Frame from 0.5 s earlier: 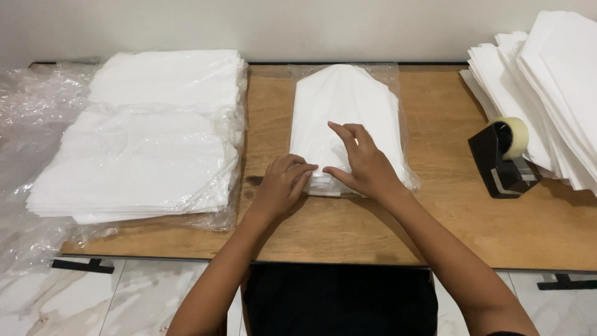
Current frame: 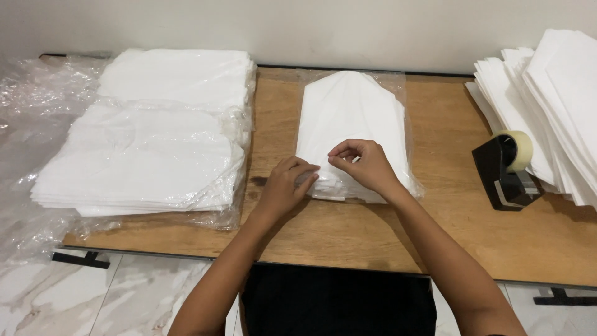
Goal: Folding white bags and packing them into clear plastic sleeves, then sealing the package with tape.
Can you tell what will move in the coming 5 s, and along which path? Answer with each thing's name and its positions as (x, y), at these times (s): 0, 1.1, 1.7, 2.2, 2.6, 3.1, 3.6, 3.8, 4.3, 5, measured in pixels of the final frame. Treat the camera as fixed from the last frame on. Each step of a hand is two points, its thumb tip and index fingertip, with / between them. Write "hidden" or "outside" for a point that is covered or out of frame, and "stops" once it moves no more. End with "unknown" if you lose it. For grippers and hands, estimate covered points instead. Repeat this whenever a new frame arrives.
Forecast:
right hand: (330, 161)/(331, 155) (328, 170)/(329, 163) (328, 167)/(329, 161) (337, 160)/(339, 152) (322, 172)/(324, 166) (322, 176)/(324, 167) (323, 176)/(325, 166) (323, 176)/(326, 166) (326, 172)/(327, 152) (328, 170)/(329, 150)

